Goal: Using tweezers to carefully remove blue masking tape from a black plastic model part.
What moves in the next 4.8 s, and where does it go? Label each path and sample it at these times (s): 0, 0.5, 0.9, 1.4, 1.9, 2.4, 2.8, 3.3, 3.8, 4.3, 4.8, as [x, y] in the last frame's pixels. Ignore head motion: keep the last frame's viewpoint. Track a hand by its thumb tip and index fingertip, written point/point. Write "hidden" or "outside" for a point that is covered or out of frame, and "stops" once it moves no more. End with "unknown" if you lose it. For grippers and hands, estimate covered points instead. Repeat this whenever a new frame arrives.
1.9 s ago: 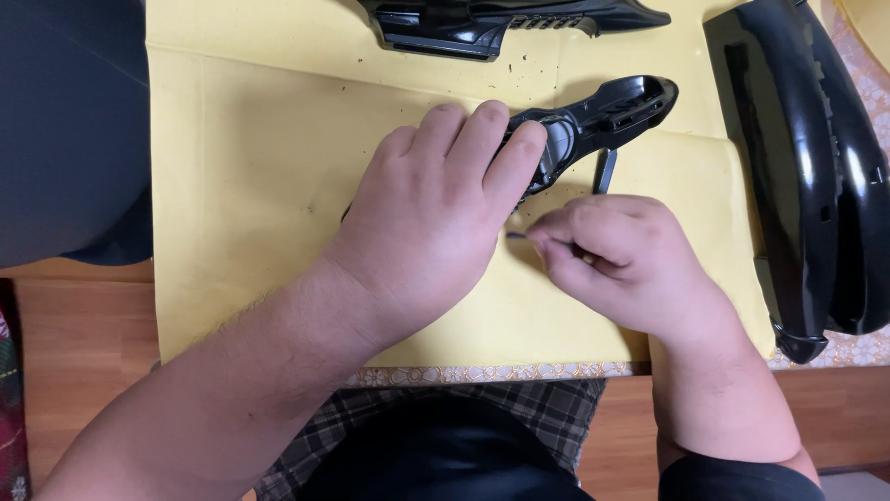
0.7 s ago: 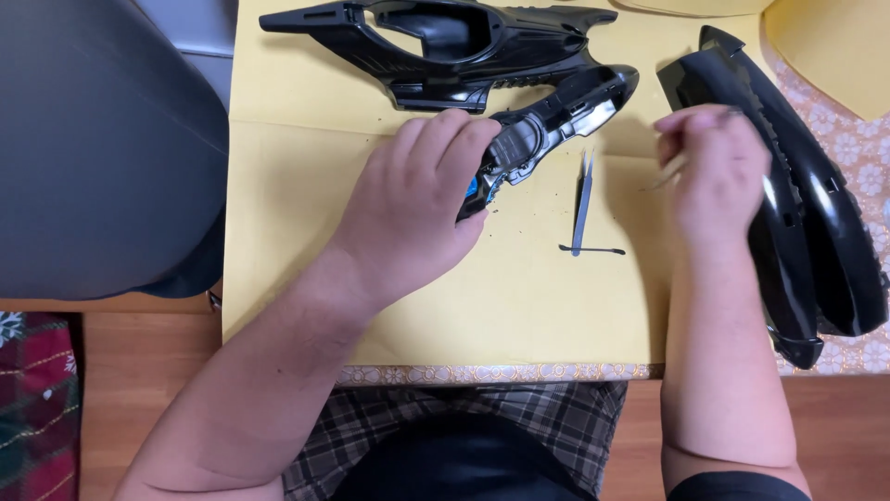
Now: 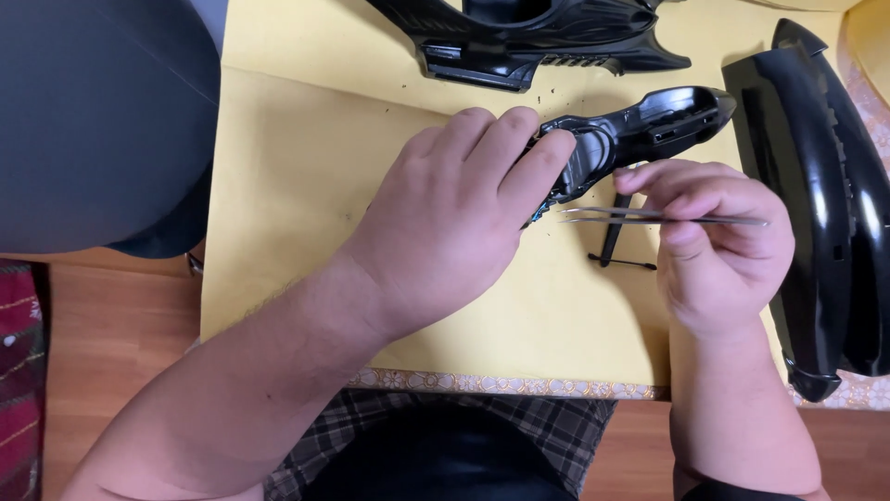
black model cockpit part with blue tape: [581, 153] [582, 162] [584, 161] [583, 163] [581, 156] [615, 125] [580, 123] [583, 130] [575, 123] stops
silver curved tweezers: [665, 217] [648, 218] [648, 219] [643, 218] [681, 213] [744, 226] [741, 246] [734, 253] [717, 216] [711, 214] [704, 214]
left hand: [492, 177]/[553, 141] [497, 187]/[553, 148] [494, 190]/[556, 148] [504, 187]/[556, 151] [499, 211]/[553, 143] [582, 242]/[575, 115] [588, 238]/[576, 167] [580, 232]/[569, 160] [600, 254]/[564, 138] [608, 267]/[560, 140] [612, 272]/[556, 132]
right hand: [674, 226]/[677, 214] [660, 226]/[662, 217] [658, 224]/[659, 217] [653, 221]/[657, 215] [709, 222]/[700, 202] [743, 248]/[739, 207] [736, 260]/[703, 221] [681, 255]/[705, 230] [677, 229]/[696, 207] [682, 233]/[691, 207] [666, 229]/[682, 206]

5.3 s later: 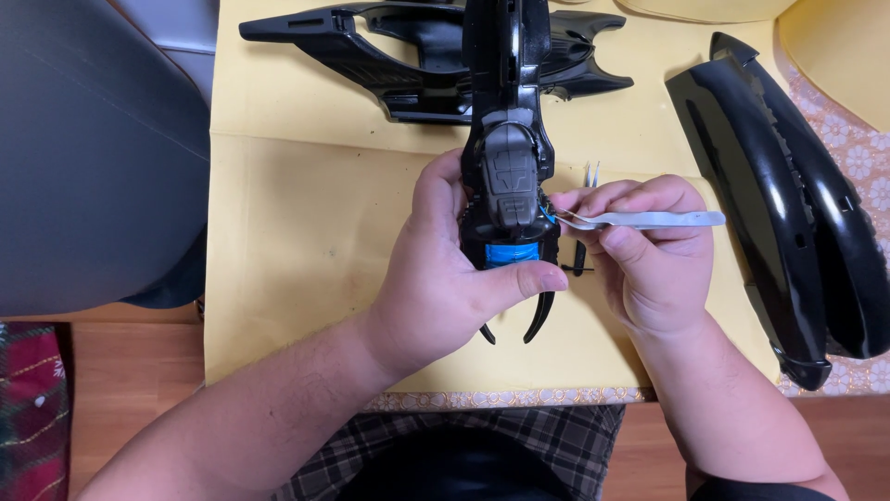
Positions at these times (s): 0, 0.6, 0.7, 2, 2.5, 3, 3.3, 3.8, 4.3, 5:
black model cockpit part with blue tape: [509, 156] [509, 156] [509, 157] [512, 157] [514, 157] [474, 125] [475, 128] [486, 135] [530, 163] [501, 137]
silver curved tweezers: [641, 218] [642, 217] [643, 218] [643, 214] [645, 213] [638, 190] [618, 200] [614, 187] [652, 176] [668, 207]
left hand: [562, 280]/[496, 167] [559, 278]/[495, 168] [560, 278]/[496, 170] [560, 275]/[501, 172] [560, 276]/[503, 174] [514, 223]/[464, 133] [514, 224]/[467, 138] [511, 225]/[476, 142] [540, 257]/[518, 166] [513, 227]/[494, 155]
right hand: [608, 235]/[622, 214] [612, 233]/[625, 213] [613, 235]/[626, 214] [614, 230]/[626, 209] [617, 230]/[627, 210] [591, 205]/[605, 197] [578, 215]/[585, 206] [579, 198]/[586, 194] [625, 188]/[616, 191] [615, 224]/[633, 206]

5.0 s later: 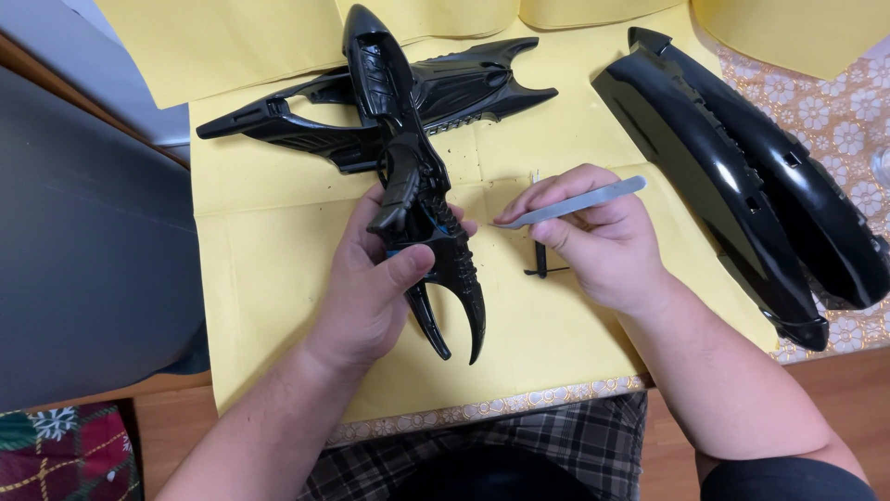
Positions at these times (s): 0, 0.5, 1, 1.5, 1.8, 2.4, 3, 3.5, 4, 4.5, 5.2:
black model cockpit part with blue tape: [410, 174] [441, 188] [429, 190] stops
silver curved tweezers: [574, 203] [598, 198] [552, 222] [547, 222] [547, 220] stops
left hand: [429, 250]/[418, 188] [469, 275]/[430, 193] [480, 268]/[423, 198] [480, 273]/[422, 201] stops
right hand: [533, 227]/[542, 209] [557, 216]/[572, 204] [523, 241]/[535, 223] [520, 244]/[534, 221] [519, 243]/[532, 220] stops

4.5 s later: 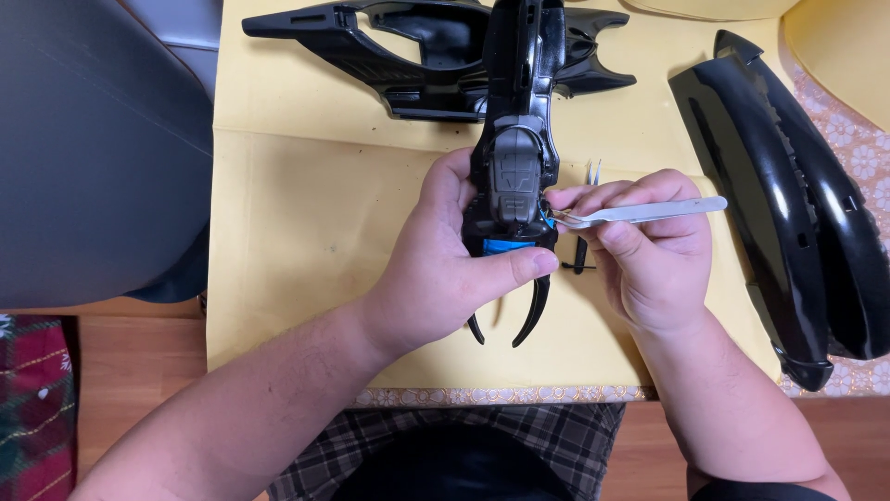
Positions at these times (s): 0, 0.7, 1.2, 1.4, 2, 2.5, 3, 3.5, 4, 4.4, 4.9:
black model cockpit part with blue tape: [516, 160] [517, 161] [518, 162] [517, 161] [519, 163] [523, 173] [532, 181] [535, 186] [533, 184] [535, 184] [542, 196]
silver curved tweezers: [640, 212] [641, 211] [641, 211] [641, 210] [646, 208] [706, 237] [597, 280] [577, 249] [622, 252] [624, 239] [598, 250]
left hand: [549, 259]/[506, 168] [548, 262]/[506, 167] [550, 262]/[508, 167] [548, 261]/[506, 166] [549, 262]/[510, 171] [552, 269]/[504, 164] [553, 281]/[510, 173] [554, 279]/[516, 180] [552, 275]/[520, 179] [552, 273]/[520, 179] [553, 285]/[529, 190]
right hand: [604, 231]/[623, 210] [606, 231]/[623, 210] [604, 226]/[623, 208] [605, 228]/[623, 208] [616, 228]/[630, 208] [664, 212]/[634, 224] [559, 242]/[558, 235] [590, 233]/[583, 230] [577, 229]/[570, 234] [577, 234]/[573, 228] [559, 246]/[561, 247]

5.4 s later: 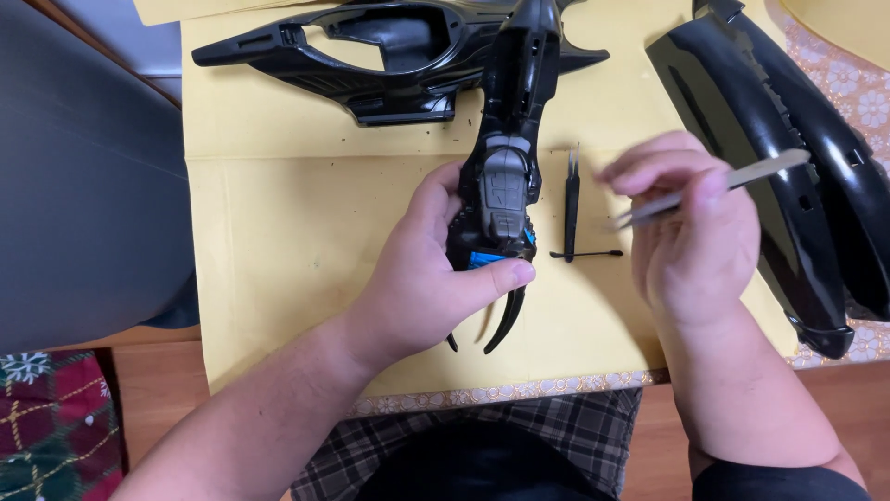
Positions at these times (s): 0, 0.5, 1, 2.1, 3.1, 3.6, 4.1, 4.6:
black model cockpit part with blue tape: [502, 180] [478, 158] stops
silver curved tweezers: [709, 188] [619, 221] [609, 216] stops
left hand: [528, 270]/[491, 177] [510, 251]/[465, 155] [514, 253]/[468, 160] stops
right hand: [713, 174]/[626, 185] [592, 225]/[586, 210] [589, 222]/[584, 208] [590, 229]/[581, 211] [582, 222]/[576, 208] [591, 227]/[580, 210] [588, 223]/[578, 208] [596, 224]/[581, 210]

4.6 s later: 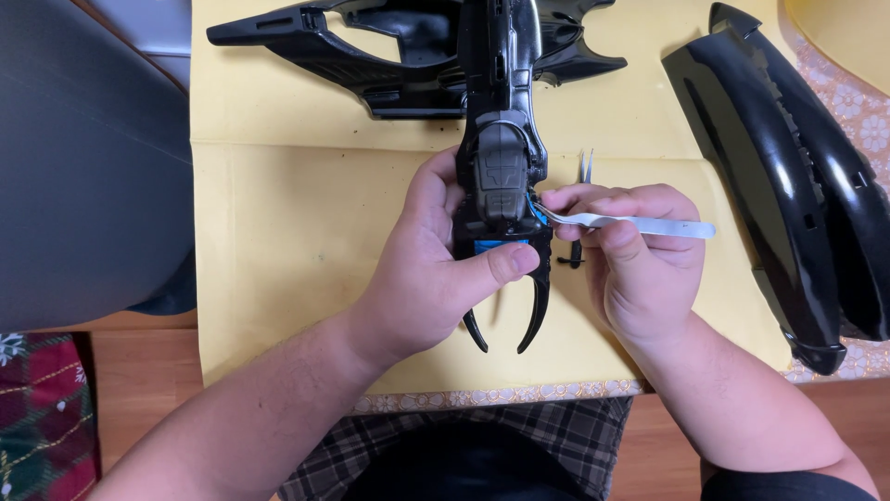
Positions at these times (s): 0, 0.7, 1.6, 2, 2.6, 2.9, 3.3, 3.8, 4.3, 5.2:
silver curved tweezers: [627, 224] [627, 219] [625, 219] [629, 217] [625, 220] [627, 216] [662, 215] [614, 277] [603, 279] [606, 282]
right hand: [618, 232]/[601, 217] [619, 226]/[603, 212] [618, 230]/[600, 211] [620, 227]/[605, 209] [615, 228]/[600, 213] [613, 219]/[602, 205] [648, 218]/[628, 200] [576, 259]/[585, 250] [563, 256]/[572, 244] [567, 252]/[577, 242]

